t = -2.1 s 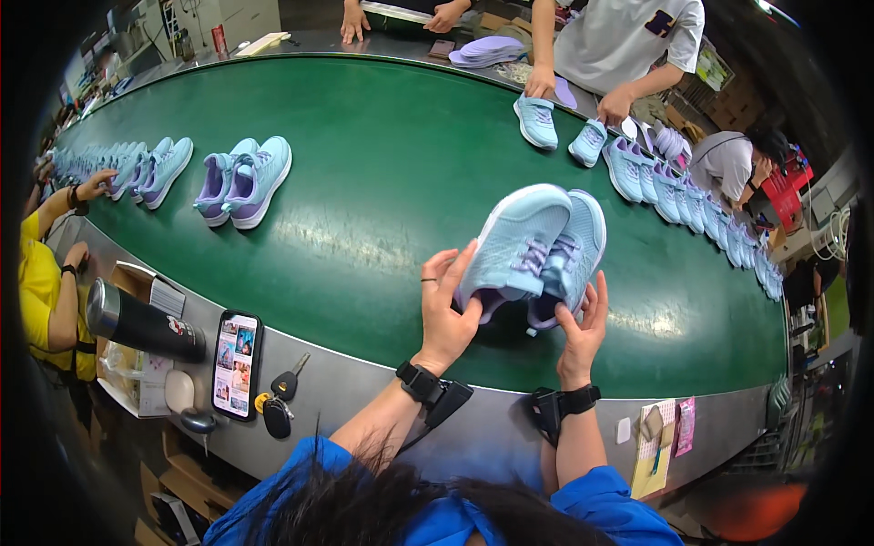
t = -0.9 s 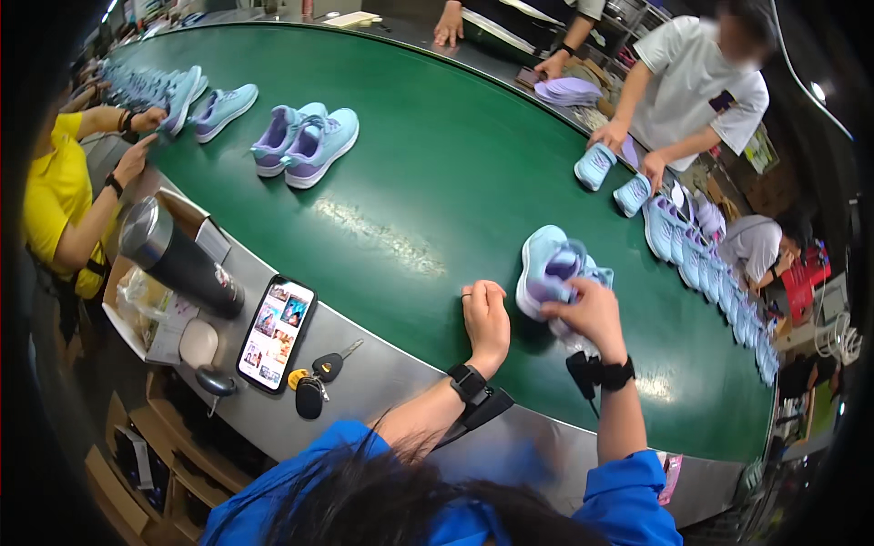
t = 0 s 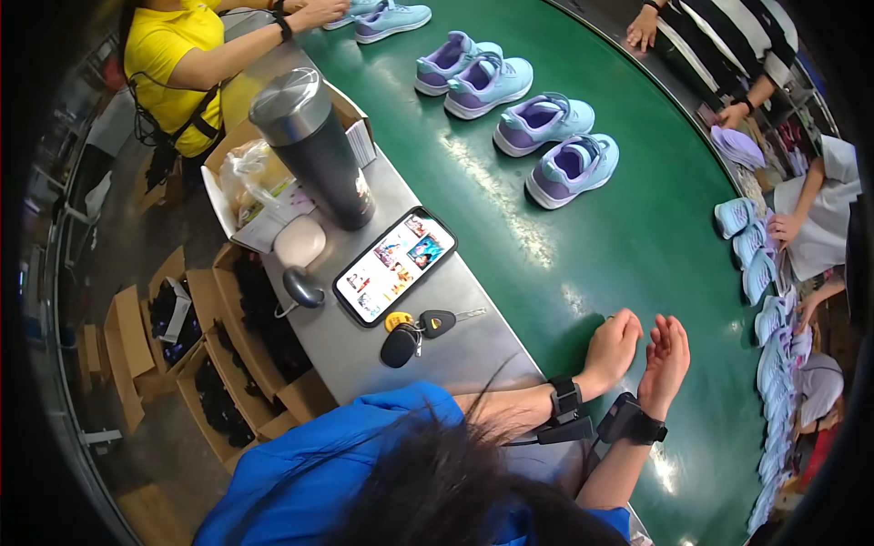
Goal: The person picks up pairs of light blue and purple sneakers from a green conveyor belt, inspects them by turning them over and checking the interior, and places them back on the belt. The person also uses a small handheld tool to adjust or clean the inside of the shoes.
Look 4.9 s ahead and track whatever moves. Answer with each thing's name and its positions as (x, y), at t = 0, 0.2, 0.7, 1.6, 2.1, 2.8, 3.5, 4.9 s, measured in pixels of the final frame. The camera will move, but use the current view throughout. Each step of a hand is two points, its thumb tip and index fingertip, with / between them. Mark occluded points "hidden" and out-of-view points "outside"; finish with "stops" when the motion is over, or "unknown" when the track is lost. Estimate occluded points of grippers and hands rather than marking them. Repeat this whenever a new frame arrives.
light blue and purple sneaker: (735, 216) (735, 216) (735, 216) (722, 198) (693, 247) (674, 330) (708, 359) (679, 311)
light blue and purple sneaker: (750, 243) (750, 243) (750, 243) (742, 219) (671, 296) (688, 379) (723, 396) (706, 342)
left hand: (633, 319)/(634, 331) (636, 324)/(635, 337) (635, 327)/(635, 338) (634, 361)/(632, 376) (628, 329)/(619, 322) (628, 348)/(649, 326) (638, 377)/(678, 345) (606, 334)/(630, 289)
right hand: (678, 323)/(672, 315) (673, 328)/(669, 323) (668, 323)/(664, 318) (715, 208)/(733, 226) (705, 333)/(716, 309) (673, 405)/(669, 390) (677, 421)/(712, 411) (644, 344)/(671, 334)

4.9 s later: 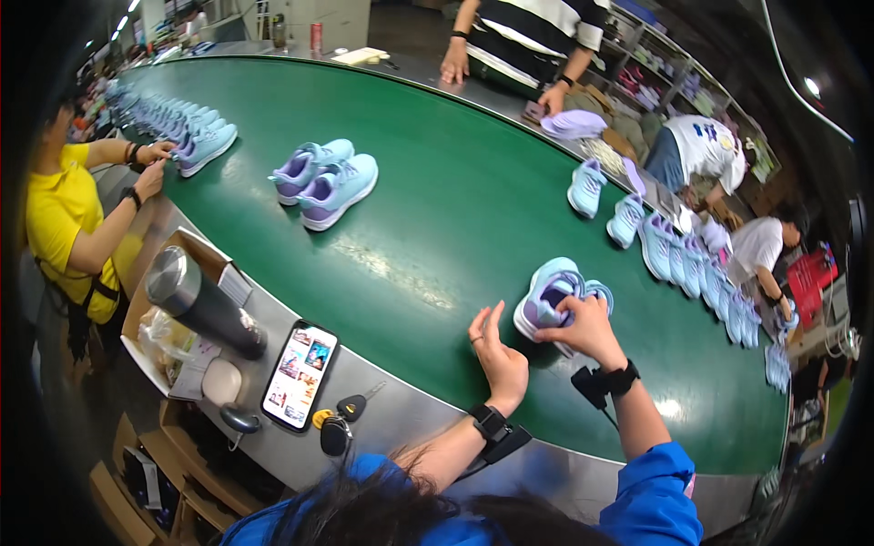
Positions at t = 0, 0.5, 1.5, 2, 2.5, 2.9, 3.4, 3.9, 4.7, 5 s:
light blue and purple sneaker: (548, 298) (370, 201) stops
light blue and purple sneaker: (590, 306) (415, 214) stops
light blue and purple sneaker: (586, 187) (586, 187) (581, 189) (574, 327) (574, 331) (594, 318) (600, 329) (611, 334) (579, 348) (574, 337)
light blue and purple sneaker: (625, 220) (625, 220) (615, 204) (590, 391) (590, 380) (613, 371) (638, 356) (636, 359) (611, 369) (609, 355)
left hand: (502, 349)/(500, 304) (506, 343)/(498, 307) (521, 352)/(528, 330) (520, 328)/(501, 311) (567, 360)/(543, 329) (560, 362)/(569, 329) (557, 369)/(575, 320) (582, 365)/(572, 320) (531, 335)/(531, 335) (522, 333)/(517, 328)
right hand: (539, 339)/(561, 316) (466, 206)/(471, 191) (592, 219)/(609, 216) (642, 353)/(647, 345) (598, 398)/(604, 381) (617, 395)/(607, 384) (623, 391)/(656, 366) (645, 391)/(653, 372) (607, 398)/(623, 379) (561, 372)/(583, 358)

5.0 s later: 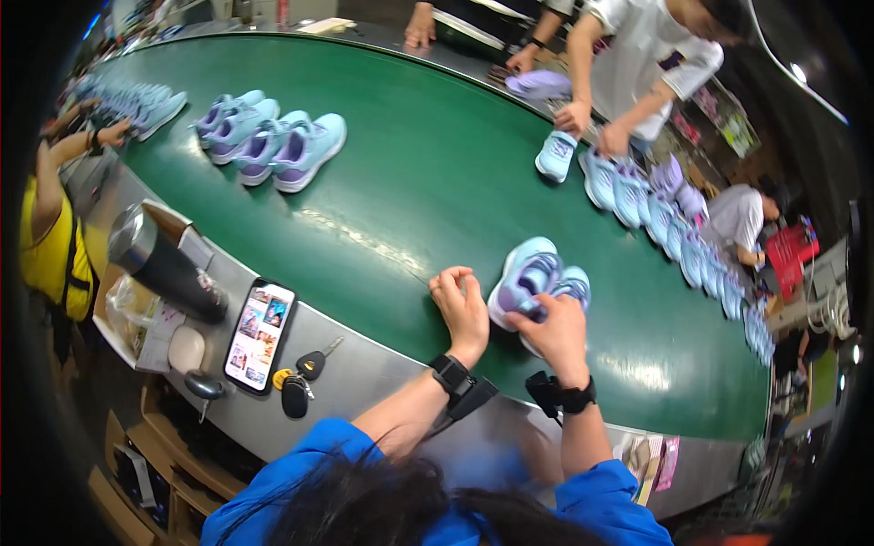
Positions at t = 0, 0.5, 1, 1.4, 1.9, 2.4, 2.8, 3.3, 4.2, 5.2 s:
light blue and purple sneaker: (524, 281) (331, 161) (317, 143) stops
light blue and purple sneaker: (563, 300) (370, 182) (329, 158) stops
light blue and purple sneaker: (556, 154) (556, 154) (556, 154) (556, 154) (556, 154) (556, 154) (556, 154) (556, 154) (556, 154) (533, 282)
light blue and purple sneaker: (598, 177) (598, 177) (598, 177) (598, 177) (598, 177) (598, 177) (598, 177) (598, 177) (598, 177) (596, 311)
left hand: (470, 278)/(466, 274) (468, 287)/(467, 283) (502, 289)/(505, 298) (500, 289)/(502, 297) (478, 284)/(485, 291) (481, 287)/(488, 295) (481, 288)/(488, 296) (486, 292)/(494, 299) (472, 288)/(453, 277) (522, 321)/(529, 287)
right hand: (513, 317)/(535, 304) (381, 163)/(411, 130) (521, 221)/(518, 217) (522, 216)/(520, 212) (640, 302)/(489, 404) (689, 343)/(526, 464) (695, 348)/(525, 460) (506, 163)/(523, 156) (606, 275)/(610, 258) (601, 346)/(581, 336)

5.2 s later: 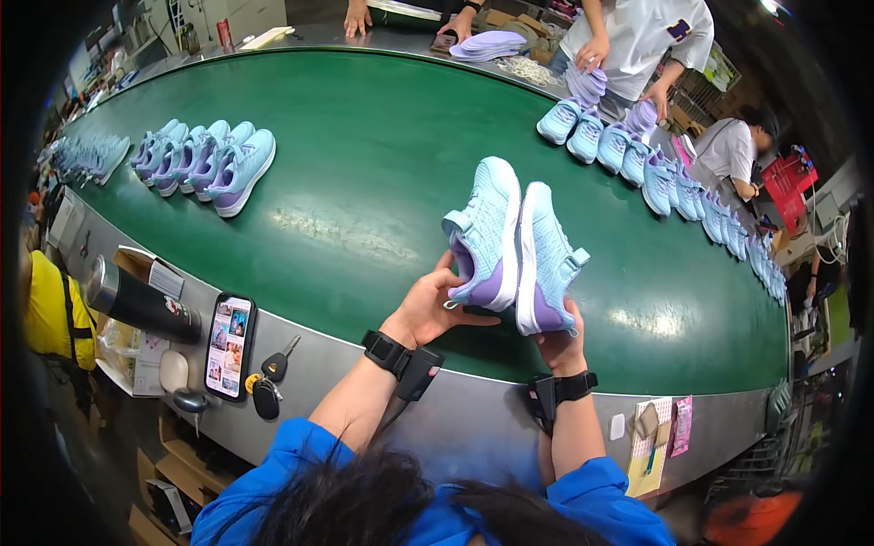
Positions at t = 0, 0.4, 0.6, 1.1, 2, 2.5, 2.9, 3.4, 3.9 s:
light blue and purple sneaker: (485, 235) (491, 224) (495, 227) (500, 225) (459, 242) (249, 157) (225, 166) stops
light blue and purple sneaker: (546, 259) (556, 248) (567, 241) (549, 238) (502, 241) (282, 154) (233, 166) stops
light blue and purple sneaker: (559, 121) (559, 121) (559, 121) (559, 121) (559, 121) (559, 121) (559, 121) (559, 121) (493, 110)
light blue and purple sneaker: (586, 138) (586, 138) (586, 138) (586, 138) (586, 138) (586, 138) (586, 138) (586, 138) (533, 118)
left hand: (463, 283)/(471, 244) (456, 285)/(457, 233) (459, 281)/(462, 238) (490, 284)/(476, 241) (415, 252)/(418, 254) (398, 260)/(402, 261) (413, 257)/(420, 262) (447, 268)/(449, 278) (457, 278)/(457, 285)
right hand: (563, 295)/(539, 287) (558, 296)/(572, 262) (554, 294)/(588, 261) (587, 291)/(571, 266) (474, 300)/(485, 273) (260, 160)/(282, 116) (387, 231)/(391, 220) (532, 153)/(550, 148) (523, 141)/(540, 138)

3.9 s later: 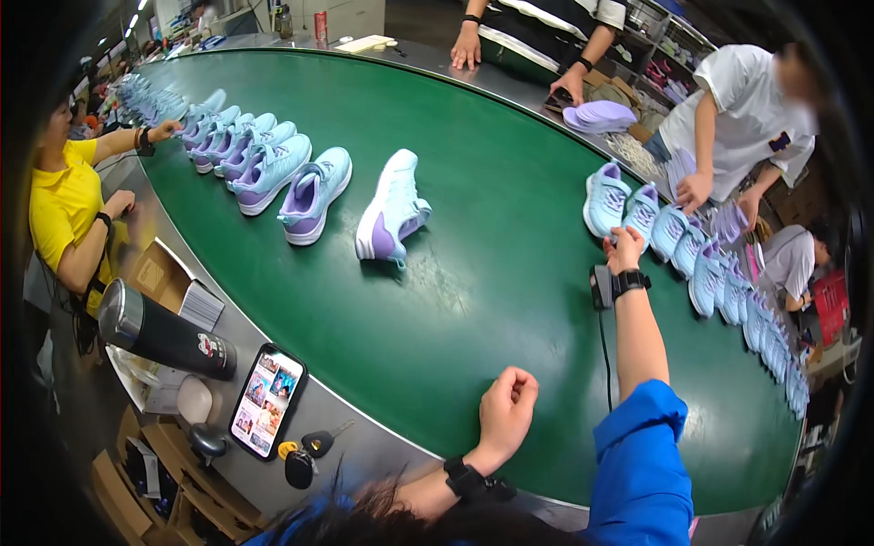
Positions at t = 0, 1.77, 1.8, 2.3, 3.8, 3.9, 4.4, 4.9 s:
light blue and purple sneaker: (605, 199) (546, 330) (544, 326) (545, 318) (553, 306) (546, 306) (547, 337) (527, 448)
light blue and purple sneaker: (639, 216) (563, 387) (565, 380) (602, 360) (618, 364) (613, 373) (617, 542) outside
left hand: (533, 380)/(531, 386) (530, 369)/(520, 339) (529, 369)/(516, 336) (517, 388)/(534, 345) (560, 407)/(538, 338) (561, 400)/(540, 342) (543, 438)/(570, 438) outside/(555, 533)
right hand: (612, 226)/(628, 225) (560, 425)/(576, 417) (564, 415)/(580, 408) (609, 410)/(593, 392) (614, 409)/(629, 378) (611, 404)/(621, 383) outside/(606, 524) outside

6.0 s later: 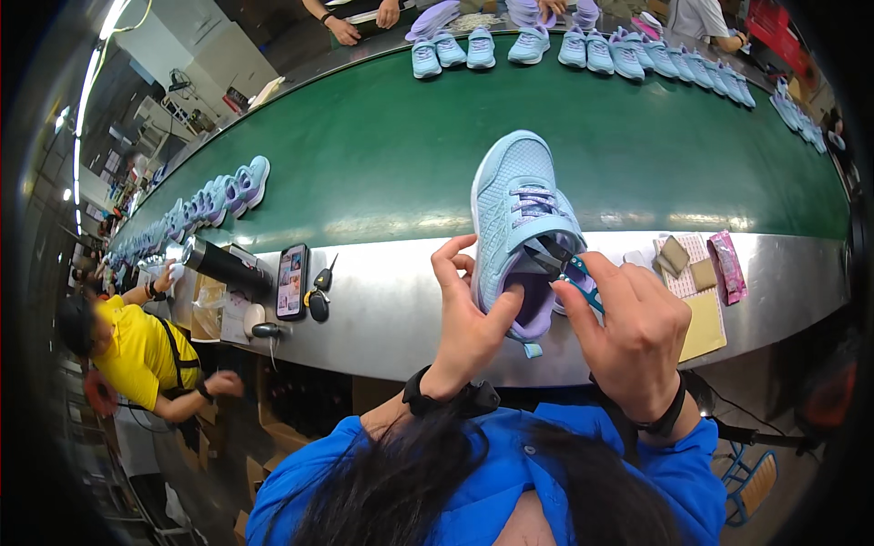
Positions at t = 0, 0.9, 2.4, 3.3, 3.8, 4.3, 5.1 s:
light blue and purple sneaker: (522, 232) (643, 258) (453, 215) (306, 166) stops
light blue and purple sneaker: (568, 239) (568, 239) (497, 238) (352, 176) (348, 176) (310, 167) (310, 167)
light blue and purple sneaker: (481, 48) (481, 48) (481, 48) (481, 48) (481, 48) (481, 48) (465, 133)
light blue and purple sneaker: (529, 46) (529, 46) (529, 46) (529, 46) (529, 46) (529, 46) (521, 180)
teal-handled thread snips: (571, 272) (715, 380) (668, 311) (668, 311) hidden hidden hidden
left hand: (517, 286)/(471, 238) (651, 338)/(659, 278) (480, 281)/(466, 247) (487, 166)/(486, 167) (398, 166)/(381, 172) (422, 148)/(416, 145) (419, 147)/(405, 145)
right hand: (566, 291)/(590, 260) (706, 382)/(729, 374) (546, 303)/(539, 277) (527, 256)/(519, 240) (457, 109)/(459, 104) (454, 72)/(478, 64) (553, 129)/(548, 109)

